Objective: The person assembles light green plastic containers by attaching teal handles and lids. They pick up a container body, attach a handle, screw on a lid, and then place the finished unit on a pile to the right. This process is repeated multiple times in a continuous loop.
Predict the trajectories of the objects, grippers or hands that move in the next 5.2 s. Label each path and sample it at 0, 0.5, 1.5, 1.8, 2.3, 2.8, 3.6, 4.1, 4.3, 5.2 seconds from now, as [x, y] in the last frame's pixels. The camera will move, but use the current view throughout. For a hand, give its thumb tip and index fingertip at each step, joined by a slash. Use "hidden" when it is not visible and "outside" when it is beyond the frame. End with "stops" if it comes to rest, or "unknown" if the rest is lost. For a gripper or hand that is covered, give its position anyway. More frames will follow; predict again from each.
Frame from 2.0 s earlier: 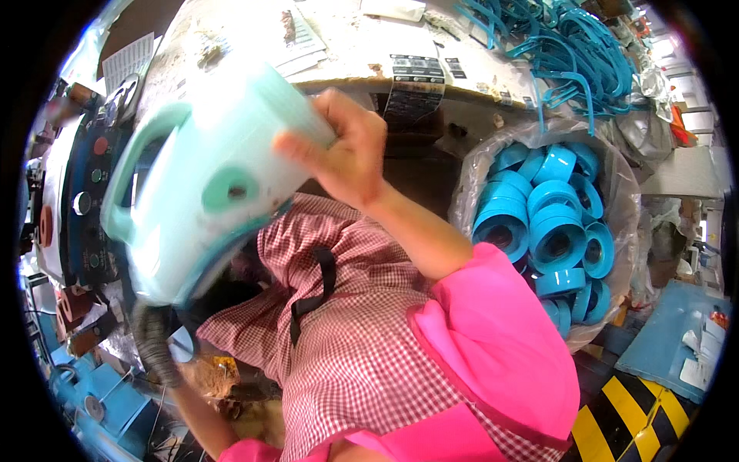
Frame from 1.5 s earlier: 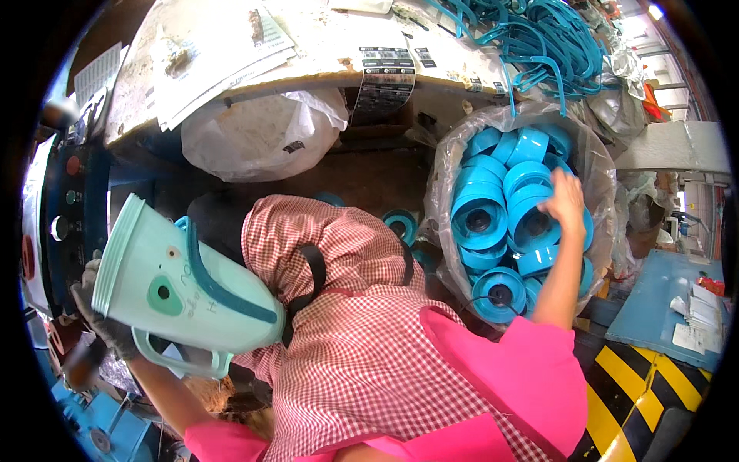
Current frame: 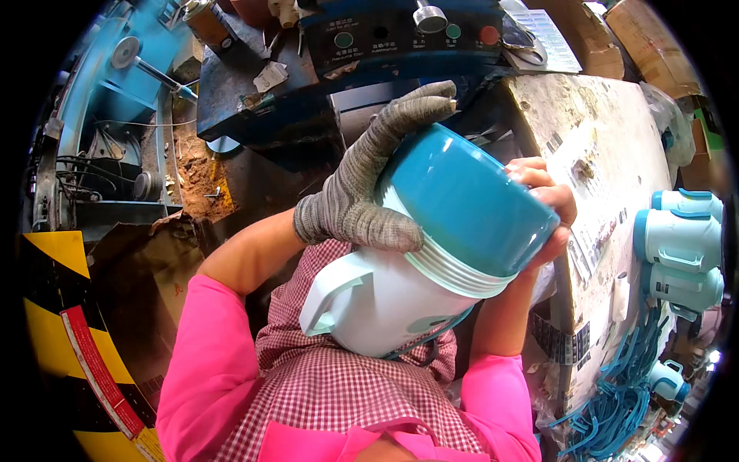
light green container with avocado print: [398, 283] [384, 323] [398, 314] [377, 323] [400, 356] [555, 358] [671, 231] [683, 279] stops
teal screw-on lid: [471, 199] [442, 236] [423, 142] [401, 133] [435, 126] [468, 67] hidden hidden hidden [650, 275]
light green plastic container: hidden hidden hidden hidden hidden hidden [246, 370] [246, 375] [204, 332] [383, 235]
left hand: [411, 259]/[443, 104] [388, 308]/[428, 186] [416, 206]/[428, 139] [406, 199]/[411, 138] [446, 158]/[440, 150] [458, 156]/[488, 136] [208, 272]/[205, 269] [229, 339]/[222, 349] [211, 302]/[205, 307] [285, 233]/[238, 195]
right hand: [553, 256]/[525, 195] [518, 317]/[517, 234] [471, 163]/[451, 160] [459, 154]/[431, 149] [442, 206]/[464, 181] [559, 320]/[568, 313] [675, 233]/[672, 242] [641, 193]/[641, 187] [426, 261]/[424, 236] [532, 305]/[525, 270]

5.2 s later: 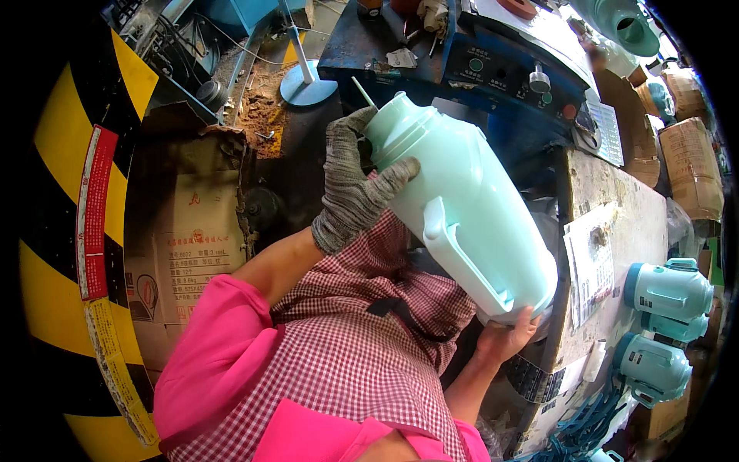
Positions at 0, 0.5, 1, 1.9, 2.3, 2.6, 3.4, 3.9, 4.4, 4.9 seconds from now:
light green plastic container: [462, 208] [452, 252] [438, 141] [599, 205] [553, 281] [544, 306] [469, 249] [482, 242] [470, 234] [466, 229]
clear plastic tube insert: [363, 92] [411, 89] [473, 283] hidden hidden hidden hidden hidden hidden hidden
translucent sealing ring: hidden hidden hidden hidden [567, 283] [531, 296] hidden hidden hidden hidden
shiny logo sticker: hidden hidden hidden hidden hidden hidden hidden [591, 293] [595, 292] [468, 244]
left hand: [412, 162]/[378, 118] [414, 114]/[424, 122] [286, 18]/[303, 3] [393, 122]/[392, 34] [498, 309]/[557, 269] [480, 315]/[530, 292] [491, 161]/[479, 165] [493, 161]/[483, 164] [491, 156]/[479, 155] [447, 200]/[458, 173]
right hand: [542, 315]/[539, 290] [522, 276]/[514, 242] [486, 308]/[478, 296] [504, 280]/[506, 277] [556, 326]/[573, 310] [524, 346]/[533, 335] [590, 294]/[593, 287] [594, 295]/[596, 294] [595, 287]/[598, 292] [495, 248]/[500, 260]

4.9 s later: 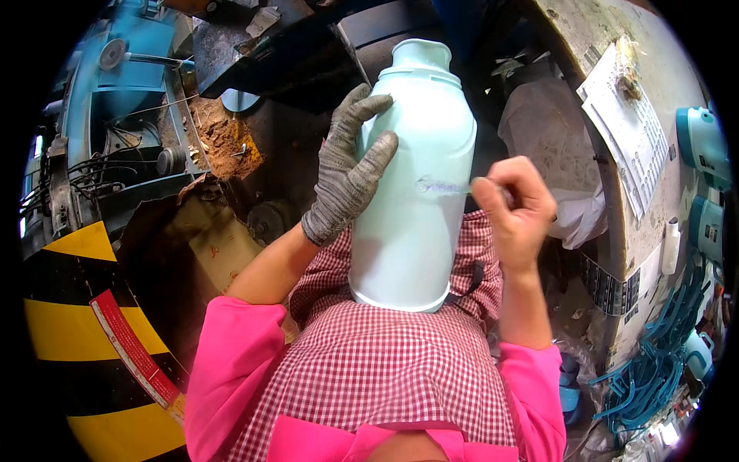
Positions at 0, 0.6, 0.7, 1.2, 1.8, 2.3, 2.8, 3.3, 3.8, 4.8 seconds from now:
shiny logo sticker: [442, 185] [419, 176] [420, 175] [427, 175] [377, 148] hidden hidden hidden hidden hidden
black label sticker: hidden hidden hidden hidden hidden [629, 267] [501, 257] [423, 264] [397, 271] hidden
left hand: [391, 142]/[385, 101] [389, 138]/[386, 98] [391, 145]/[383, 98] [409, 170]/[384, 99] [447, 61]/[453, 24] [399, 29]/[411, 36] [437, 49]/[429, 55] [440, 49]/[434, 57] [464, 57]/[462, 61] [152, 335]/[31, 248]
right hand: [481, 175]/[500, 184] [445, 173]/[469, 185] [445, 173]/[469, 185] [449, 171]/[472, 183] [644, 167]/[651, 166] [630, 262]/[638, 260] [516, 264]/[521, 258] [426, 247]/[429, 244] [515, 175]/[543, 164] unknown

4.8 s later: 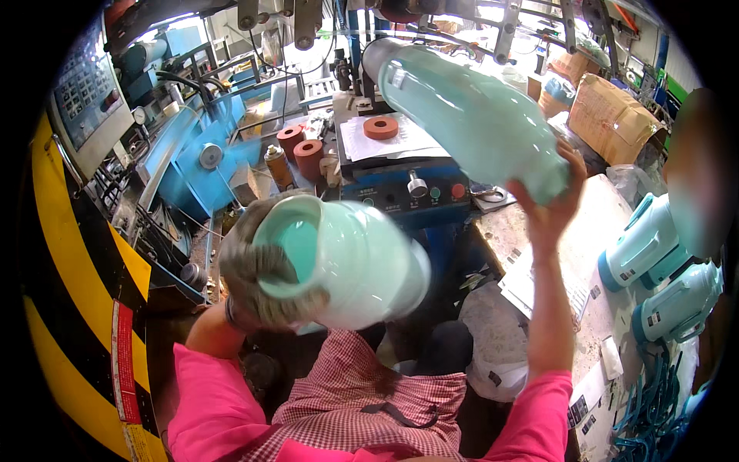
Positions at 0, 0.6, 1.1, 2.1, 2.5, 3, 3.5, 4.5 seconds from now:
light green plastic container: [473, 121] [438, 102] [438, 102] hidden hidden hidden hidden hidden
light green container with pink print: [344, 261] [313, 295] [350, 291] [404, 381] [398, 396] [395, 396] [371, 293] [379, 328]
teal U-shaped handle: hidden hidden hidden [475, 284] [433, 320] [432, 322] [285, 224] [432, 377]
left hand: [331, 300]/[315, 255] [230, 273]/[237, 250] [253, 254]/[270, 220] [388, 323]/[396, 298] [365, 373]/[367, 364] [378, 368]/[381, 358] [318, 252]/[316, 233] [366, 222]/[371, 253]
right hand: [511, 176]/[558, 149] [433, 220]/[438, 197] [569, 376]/[571, 377] [458, 371]/[451, 387] [457, 399]/[449, 411] [460, 395]/[445, 409] [442, 365]/[437, 360] [437, 415]/[457, 409]

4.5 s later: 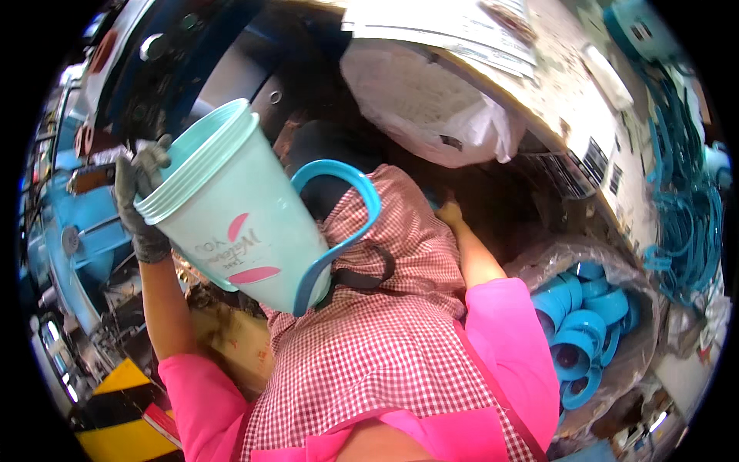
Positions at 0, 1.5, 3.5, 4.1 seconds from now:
light green container with pink print: [240, 219] [219, 297] [234, 268] [268, 245]
teal U-shaped handle: [352, 208] [266, 288] [269, 246] [336, 289]
teal screw-on lid: [432, 201] [181, 198] [174, 193] [179, 173]
left hand: [116, 167]/[146, 181] [201, 271]/[128, 188] [210, 231]/[142, 182] [201, 181]/[167, 153]
right hand: [423, 202]/[439, 181] [208, 108]/[192, 137] [178, 141]/[182, 143] [180, 139]/[194, 132]

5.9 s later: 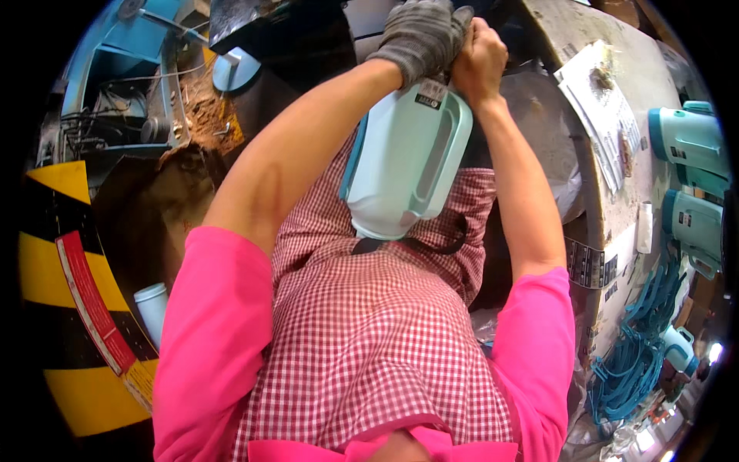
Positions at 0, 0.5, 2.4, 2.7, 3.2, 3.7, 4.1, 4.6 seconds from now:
light green container with pink print: [406, 156] [406, 149] [717, 200] [708, 163] stops
teal screw-on lid: [453, 40] [462, 44] [663, 205] [663, 190] [661, 158] stops
light green plastic container: [152, 312] [152, 312] [152, 312] [249, 290] [231, 264] [370, 101] [375, 93] [494, 134]
left hand: [464, 22]/[454, 15] [450, 23]/[453, 12] [249, 103]/[252, 102] [217, 251]/[217, 252] [220, 232]/[215, 247] [191, 134]/[162, 128] [317, 93]/[243, 63] [266, 55]/[280, 42]
right hand: [465, 23]/[462, 28] [444, 57]/[463, 22] [696, 226]/[703, 229] [682, 180]/[689, 183] [549, 98]/[550, 92] [475, 149]/[482, 128] [544, 184]/[534, 157] [436, 141]/[418, 124]

